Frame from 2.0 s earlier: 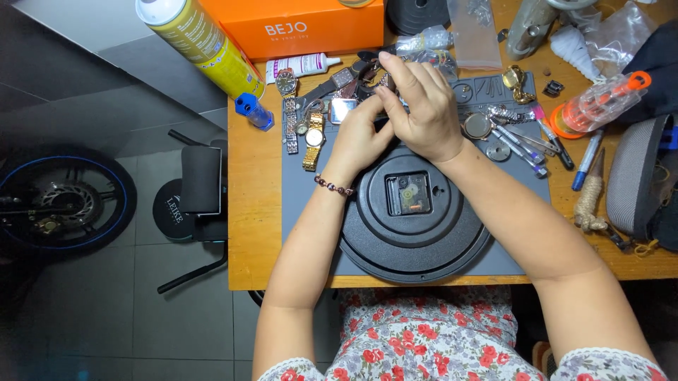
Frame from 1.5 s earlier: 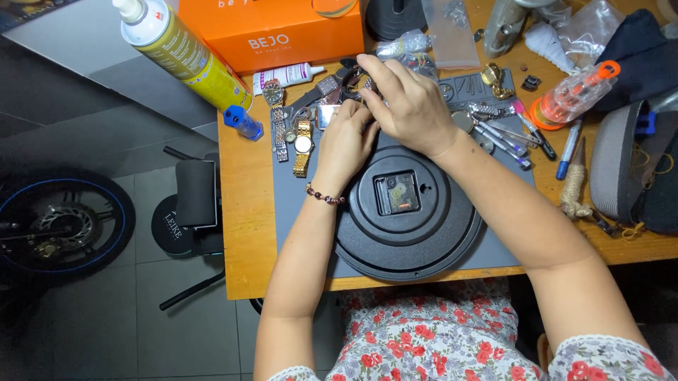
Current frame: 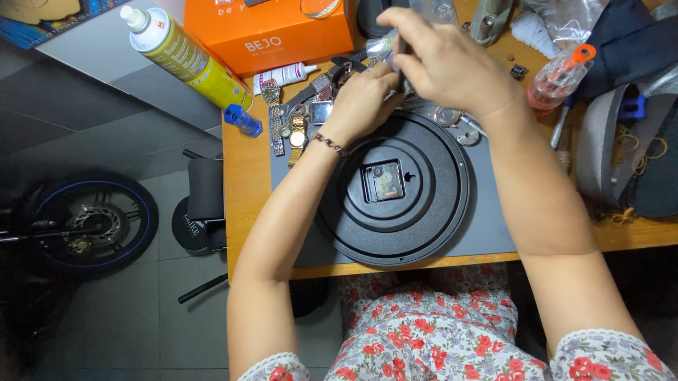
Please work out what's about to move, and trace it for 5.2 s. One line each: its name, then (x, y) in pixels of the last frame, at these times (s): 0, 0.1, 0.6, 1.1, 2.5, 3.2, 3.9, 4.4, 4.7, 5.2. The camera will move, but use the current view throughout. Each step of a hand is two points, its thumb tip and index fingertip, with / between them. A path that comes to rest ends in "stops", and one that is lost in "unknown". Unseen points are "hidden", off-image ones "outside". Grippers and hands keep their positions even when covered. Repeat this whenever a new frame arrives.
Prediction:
slim gray screwdriver: (399, 59) (424, 51) (455, 56) (506, 161) (484, 166) (354, 84) (356, 84) (354, 80) (349, 80) (349, 82)
left hand: (402, 97)/(393, 93) (421, 82)/(411, 82) (438, 78)/(434, 84) (367, 102)/(356, 74) (363, 276)/(352, 245) (341, 69)/(351, 62) (352, 89)/(359, 82) (359, 105)/(359, 78) stops
right hand: (402, 58)/(381, 19) (430, 41)/(413, 9) (464, 40)/(449, 21) (496, 129)/(488, 101) (451, 145)/(447, 121) (346, 74)/(350, 47) (350, 75)/(350, 53) (348, 76)/(348, 55) (344, 81)/(343, 57) (339, 85)/(347, 66)

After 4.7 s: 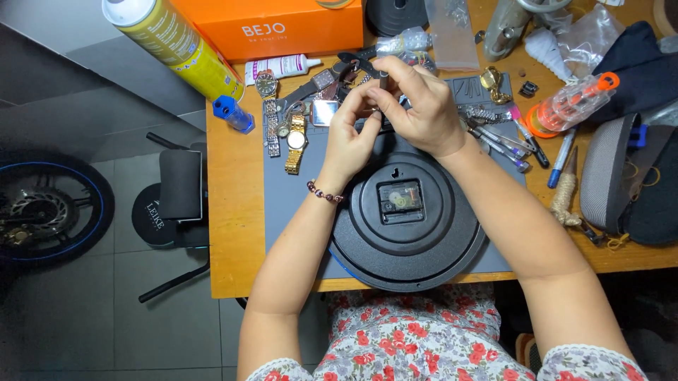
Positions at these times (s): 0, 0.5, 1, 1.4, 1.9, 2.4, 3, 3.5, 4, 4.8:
slim gray screwdriver: (381, 89) (380, 91) (385, 99) (387, 98) (391, 95) (394, 93) (385, 85) (389, 86) stops
left hand: (379, 112)/(381, 83) (376, 113)/(380, 87) (380, 109)/(386, 92) (381, 118)/(386, 114) (386, 112)/(388, 102) (388, 117)/(390, 103) (390, 115)/(390, 109) (388, 113)/(393, 90) (387, 113)/(389, 99) (389, 115)/(390, 93)
right hand: (374, 89)/(378, 63) (367, 93)/(380, 73) (380, 86)/(383, 67) (364, 91)/(375, 87) (372, 86)/(374, 71) (373, 85)/(391, 74) (380, 86)/(386, 66) (391, 79)/(380, 69) (379, 84)/(389, 62) (379, 83)/(378, 73)

